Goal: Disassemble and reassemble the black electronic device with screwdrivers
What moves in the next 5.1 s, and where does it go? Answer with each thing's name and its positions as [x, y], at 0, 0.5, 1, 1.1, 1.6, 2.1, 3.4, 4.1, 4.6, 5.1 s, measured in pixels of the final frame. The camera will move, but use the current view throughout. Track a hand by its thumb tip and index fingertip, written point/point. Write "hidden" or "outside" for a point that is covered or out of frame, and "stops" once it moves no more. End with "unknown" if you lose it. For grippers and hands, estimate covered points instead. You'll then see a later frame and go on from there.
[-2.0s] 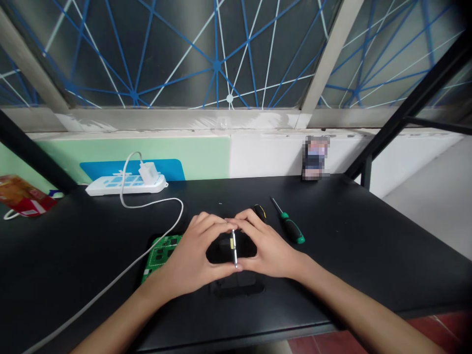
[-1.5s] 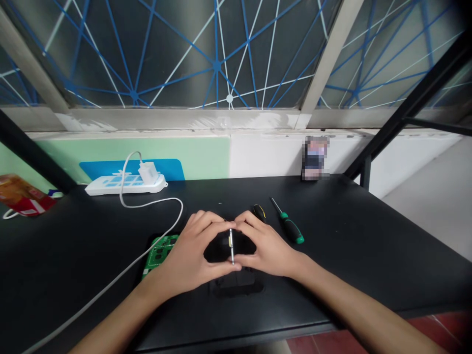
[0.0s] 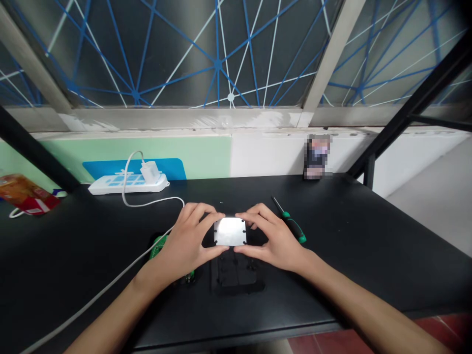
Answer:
silver metal plate with yellow pad: [230, 232] [229, 235] [229, 239] [230, 239] [230, 236] [236, 246] [231, 237] [235, 249] [234, 256] [236, 257]
left hand: [222, 242]/[224, 219] [224, 245]/[226, 222] [227, 249]/[230, 228] [229, 249]/[230, 226] [236, 252]/[233, 218] [242, 265]/[239, 226] [224, 249]/[228, 227] [231, 262]/[232, 241] [228, 272]/[229, 250] [232, 274]/[231, 252]
right hand: [237, 250]/[236, 218] [235, 256]/[233, 221] [234, 265]/[229, 223] [236, 267]/[231, 219] [230, 256]/[226, 218] [229, 265]/[225, 226] [238, 255]/[234, 223] [257, 203]/[249, 202] [252, 207]/[248, 206] [250, 210]/[248, 207]

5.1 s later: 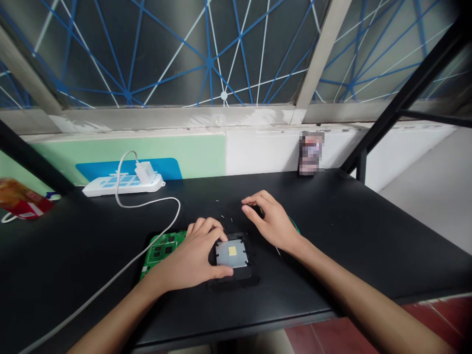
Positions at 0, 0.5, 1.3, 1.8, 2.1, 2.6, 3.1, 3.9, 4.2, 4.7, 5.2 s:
black and yellow screwdriver: [260, 212] [260, 212] [260, 212] [260, 212] [258, 208] [258, 201] [260, 196] [263, 198] [261, 200] [258, 203] [258, 203]
left hand: [229, 270]/[227, 248] [226, 269]/[226, 248] [235, 274]/[229, 247] [236, 270]/[226, 250] [243, 298]/[233, 245] [224, 304]/[228, 238] [225, 306]/[229, 238] [217, 303]/[228, 238] [228, 283]/[229, 235] [236, 282]/[235, 245] [238, 286]/[237, 249]
right hand: [245, 207]/[243, 204] [246, 205]/[245, 201] [247, 206]/[246, 202] [247, 206]/[247, 202] [251, 205]/[254, 196] [254, 200]/[253, 188] [262, 197]/[276, 184] [267, 188]/[274, 179] [264, 187]/[269, 179] [258, 191]/[262, 184] [258, 191]/[262, 184]

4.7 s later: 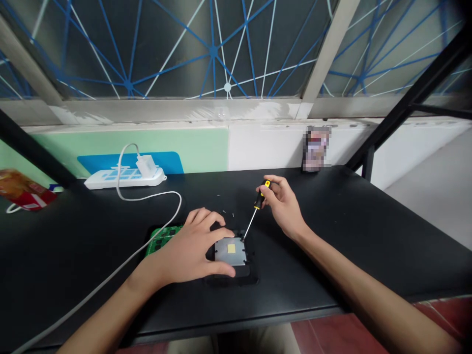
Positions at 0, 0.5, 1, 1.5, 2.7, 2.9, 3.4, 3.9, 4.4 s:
left hand: [237, 276]/[236, 240] [238, 280]/[238, 244] [240, 287]/[243, 244] [241, 287]/[242, 243] [241, 285]/[240, 243] [241, 286]/[240, 244] [244, 291]/[244, 246] [243, 291]/[244, 248] [242, 287]/[244, 245]

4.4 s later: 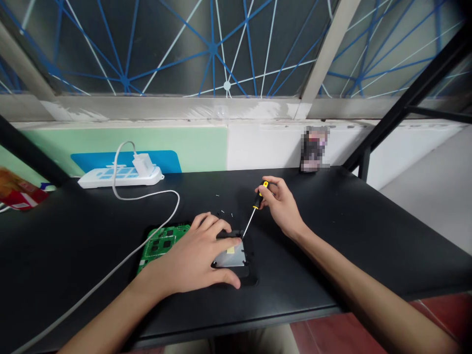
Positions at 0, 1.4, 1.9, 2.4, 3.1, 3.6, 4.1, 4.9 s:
black and yellow screwdriver: [259, 199] [260, 199] [261, 199] [260, 198] [260, 199] [259, 198] [256, 207] [251, 206]
right hand: [259, 186]/[263, 180] [260, 185]/[265, 179] [261, 186]/[266, 179] [261, 185]/[266, 179] [261, 185]/[267, 178] [263, 185]/[265, 176] [267, 210]/[262, 185] [252, 214]/[252, 187]

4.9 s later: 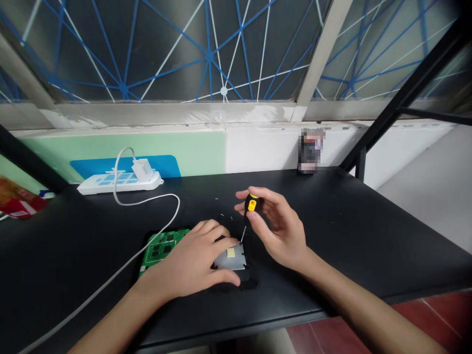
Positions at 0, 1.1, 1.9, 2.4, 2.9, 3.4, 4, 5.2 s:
black and yellow screwdriver: [250, 209] [252, 214] [256, 210] [256, 209] [254, 212] [259, 216] [257, 215] [256, 214]
left hand: [241, 284]/[241, 250] [222, 304]/[230, 233] [226, 304]/[233, 234] stops
right hand: [251, 217]/[250, 191] [263, 211]/[253, 194] [265, 209]/[258, 185] [266, 211]/[261, 182] [258, 215]/[258, 188] [253, 217]/[258, 194] [246, 223]/[254, 199] [261, 217]/[256, 192]

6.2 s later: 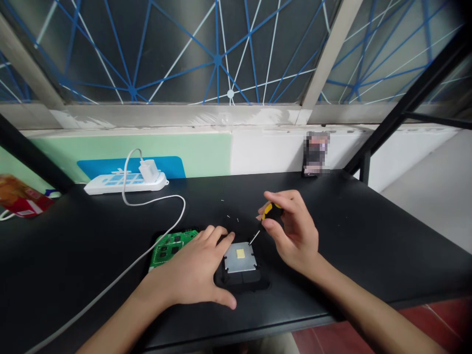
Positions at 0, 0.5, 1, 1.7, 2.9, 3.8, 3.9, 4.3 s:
black and yellow screwdriver: [267, 214] [267, 212] [264, 215] [270, 213] [276, 200] [260, 205] [261, 205] [275, 201]
right hand: [262, 219]/[267, 194] [262, 217]/[265, 190] [255, 218]/[258, 196] [262, 215]/[270, 188] [271, 192]/[275, 174] [260, 208]/[271, 193] [264, 205]/[276, 191] [282, 191]/[288, 183]

